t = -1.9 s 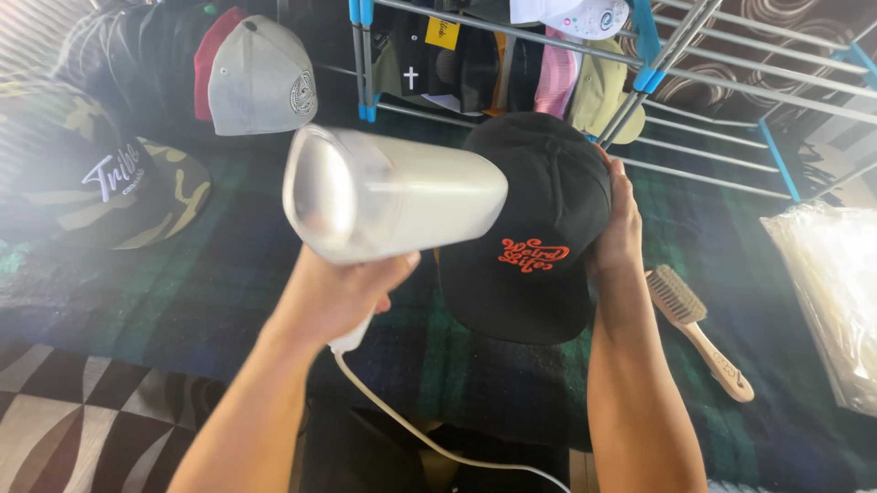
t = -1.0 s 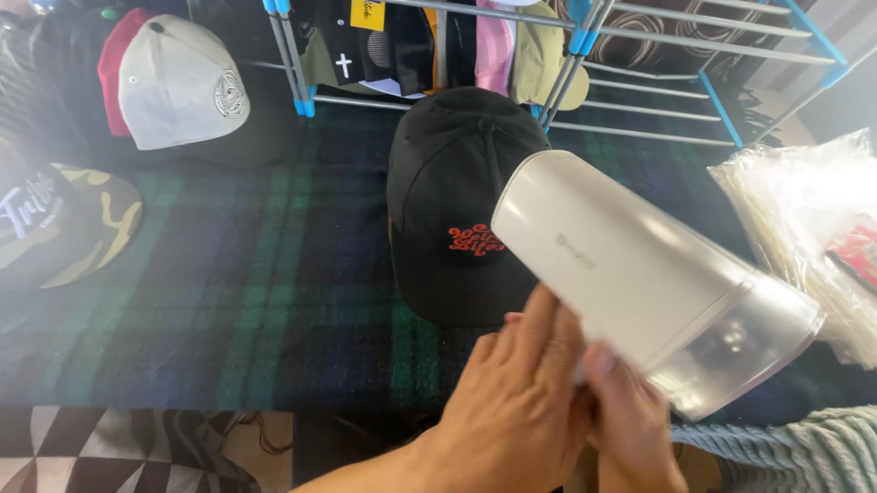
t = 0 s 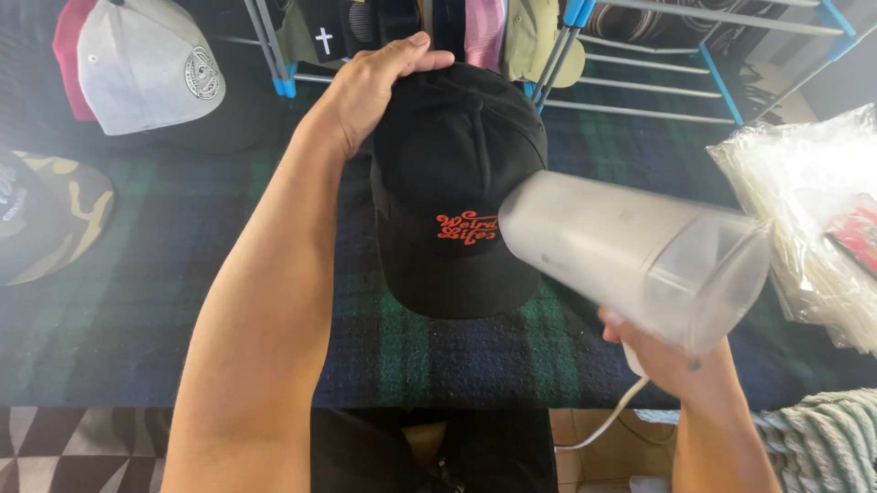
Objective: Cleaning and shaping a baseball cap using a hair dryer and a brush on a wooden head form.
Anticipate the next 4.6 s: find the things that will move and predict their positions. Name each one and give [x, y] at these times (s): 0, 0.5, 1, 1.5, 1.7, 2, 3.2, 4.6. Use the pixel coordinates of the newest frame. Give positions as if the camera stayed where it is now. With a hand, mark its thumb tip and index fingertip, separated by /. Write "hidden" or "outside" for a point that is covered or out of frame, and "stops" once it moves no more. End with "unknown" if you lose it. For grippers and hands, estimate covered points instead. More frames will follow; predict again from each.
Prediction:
white handheld dryer: [630, 260] [491, 317] [562, 303] [565, 319] [650, 266] [621, 298] [590, 137] [638, 116]
left hand: [419, 36]/[456, 60] [422, 37]/[454, 59] [423, 37]/[456, 59] [421, 33]/[456, 56] [424, 35]/[459, 58] [422, 36]/[457, 58] [421, 32]/[457, 58] [346, 66]/[385, 77]
right hand: [605, 312]/[623, 263] [532, 335]/[537, 300] [596, 307]/[594, 286] [596, 336]/[604, 295] [621, 311]/[627, 267] [632, 330]/[569, 337] [599, 140]/[577, 177] [631, 134]/[632, 156]

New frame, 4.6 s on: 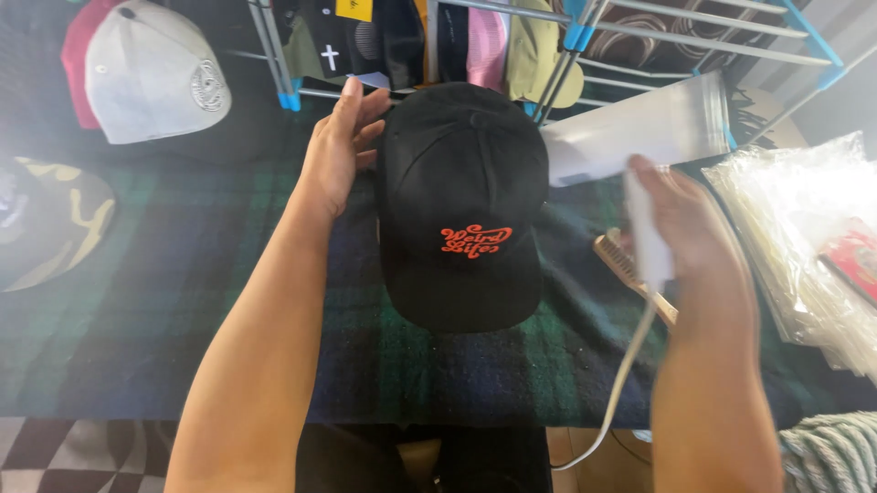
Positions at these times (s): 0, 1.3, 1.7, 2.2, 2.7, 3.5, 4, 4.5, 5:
white handheld dryer: [637, 140] [298, 354] [276, 312] [322, 249] [226, 242] [506, 263] [577, 265] [355, 191] [224, 172]
left hand: [354, 85]/[390, 96] [383, 447]/[360, 345] [342, 353]/[365, 356] [364, 278]/[387, 301] [289, 275]/[296, 322] [481, 329]/[433, 312] [542, 349]/[526, 317] [383, 272]/[376, 266] [275, 216]/[264, 238]
right hand: [631, 157]/[631, 178] [365, 420]/[376, 352] [555, 239]/[551, 219] [560, 127]/[532, 115] [563, 142]/[523, 150] [537, 233]/[535, 207] [611, 200]/[599, 190] [559, 164]/[555, 130] [550, 150]/[543, 124]

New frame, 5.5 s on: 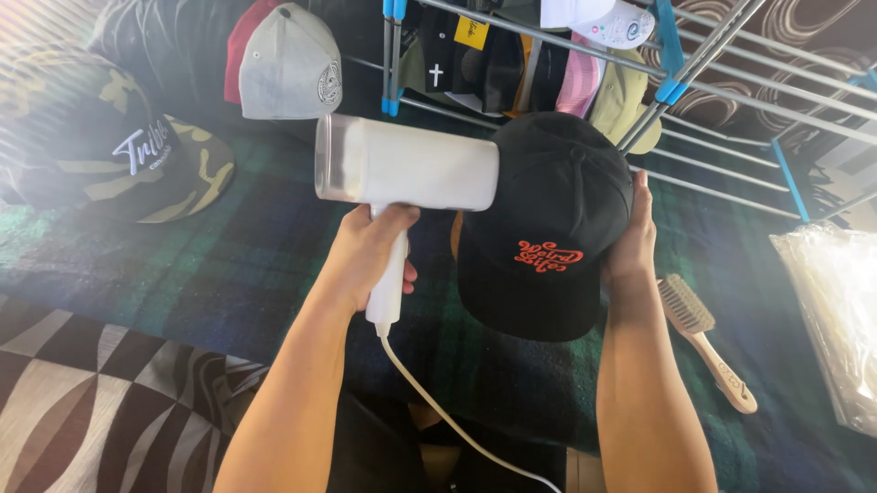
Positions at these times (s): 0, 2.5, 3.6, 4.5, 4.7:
white handheld dryer: [404, 171] [606, 439] [704, 295] [726, 307] [726, 307]
wooden brush: [703, 340] [706, 324] [767, 298] [708, 305] [692, 294]
left hand: [415, 215]/[407, 233] [564, 468]/[581, 411] [663, 384]/[679, 364] unknown
right hand: [636, 176]/[620, 168] [698, 333]/[706, 333] [722, 337]/[753, 333] [682, 345]/[708, 339] [683, 341]/[698, 320]

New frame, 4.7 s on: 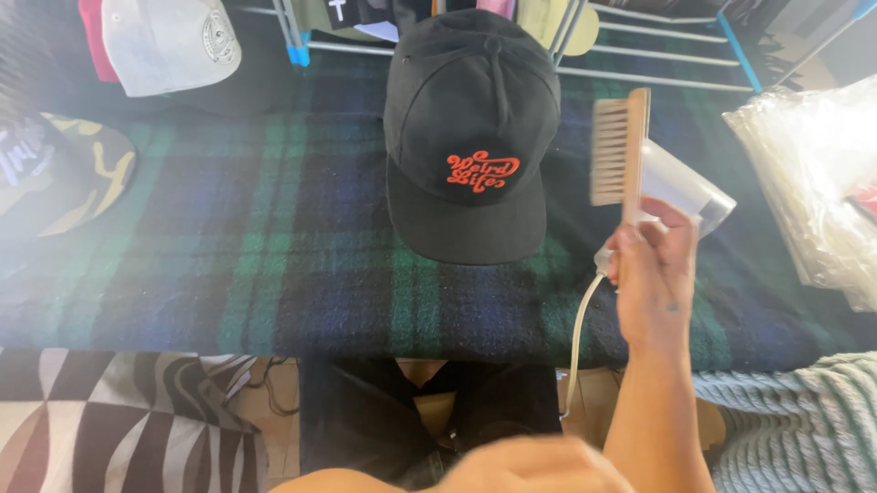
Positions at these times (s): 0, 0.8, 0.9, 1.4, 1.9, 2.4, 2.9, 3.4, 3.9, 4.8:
wooden brush: [628, 178] [616, 138] [574, 161] [551, 202] [564, 191] [571, 105] [576, 143] [620, 148] [452, 187] [485, 230]
right hand: [631, 233]/[644, 208] [602, 187]/[617, 155] [575, 221]/[595, 181] [561, 248]/[564, 230] [567, 236]/[572, 220] [597, 124]/[591, 111] [595, 190]/[597, 170] [617, 207]/[620, 179] [529, 220]/[515, 202] [537, 272]/[520, 243]

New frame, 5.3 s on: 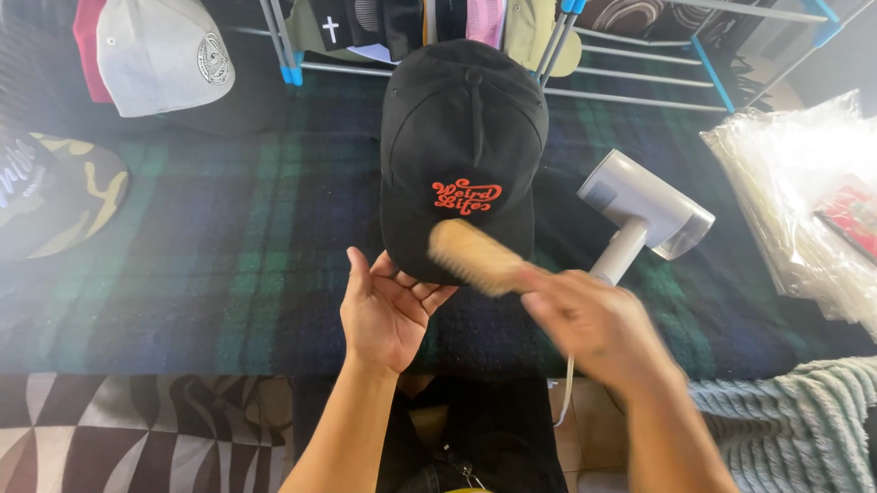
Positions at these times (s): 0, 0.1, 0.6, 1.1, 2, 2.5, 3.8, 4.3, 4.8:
wooden brush: [486, 262] [601, 233] [532, 256] [480, 275] [439, 188] [397, 179] [400, 41] [369, 179] [369, 120]
left hand: [354, 252]/[407, 242] [369, 251]/[414, 238] [382, 259]/[423, 246] [357, 264]/[408, 243] [437, 222]/[392, 155] [389, 203]/[366, 160] [383, 59]/[369, 81] [366, 191]/[352, 168] [355, 140]/[344, 117]
right hand: [532, 289]/[530, 287] [613, 274]/[610, 263] [570, 290]/[567, 298] [543, 302]/[521, 283] [540, 141]/[554, 96] [529, 108]/[523, 79] [543, 108]/[542, 81] stops

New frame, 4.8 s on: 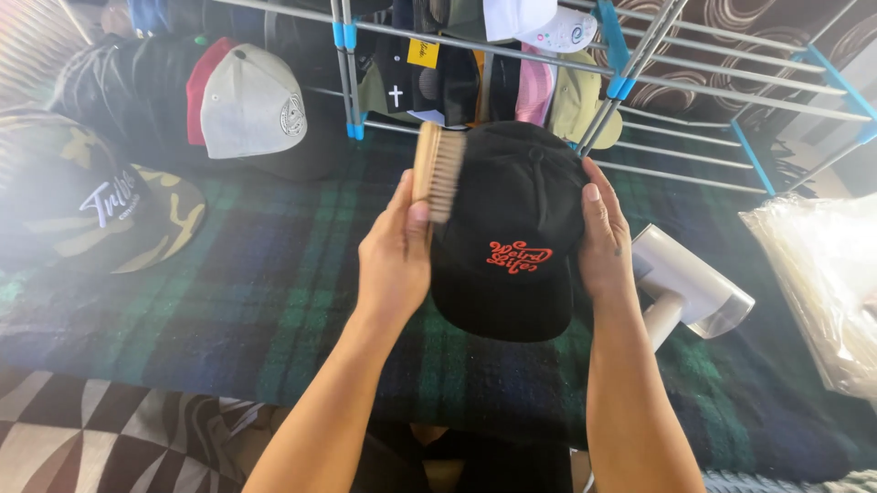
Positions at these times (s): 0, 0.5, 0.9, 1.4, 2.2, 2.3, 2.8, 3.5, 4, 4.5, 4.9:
wooden brush: [432, 185] [481, 119] [498, 173] [411, 251] [579, 170] [546, 169] [594, 276] [598, 225] [604, 252] [603, 269] [602, 284]
black cap with red lettering: [508, 230] [508, 230] [508, 230] [508, 230] [508, 230] [508, 230] [508, 230] [518, 231] [534, 205] [557, 264] [553, 295]
left hand: [418, 203]/[408, 179] [461, 138]/[463, 134] [473, 210]/[462, 163] [410, 242]/[402, 230] [440, 282]/[404, 255] [448, 285]/[428, 257] [442, 286]/[425, 257] [442, 284]/[428, 257] [449, 261]/[445, 234] [496, 135]/[506, 108] [616, 151]/[602, 55]
right hand: [593, 188]/[591, 162] [592, 190]/[591, 164] [586, 189]/[585, 162] [597, 192]/[598, 168] [604, 233]/[593, 189] [585, 204]/[578, 190] [606, 289]/[603, 274] [612, 242]/[608, 232] [597, 299]/[590, 258] outside [583, 224]/[607, 152]

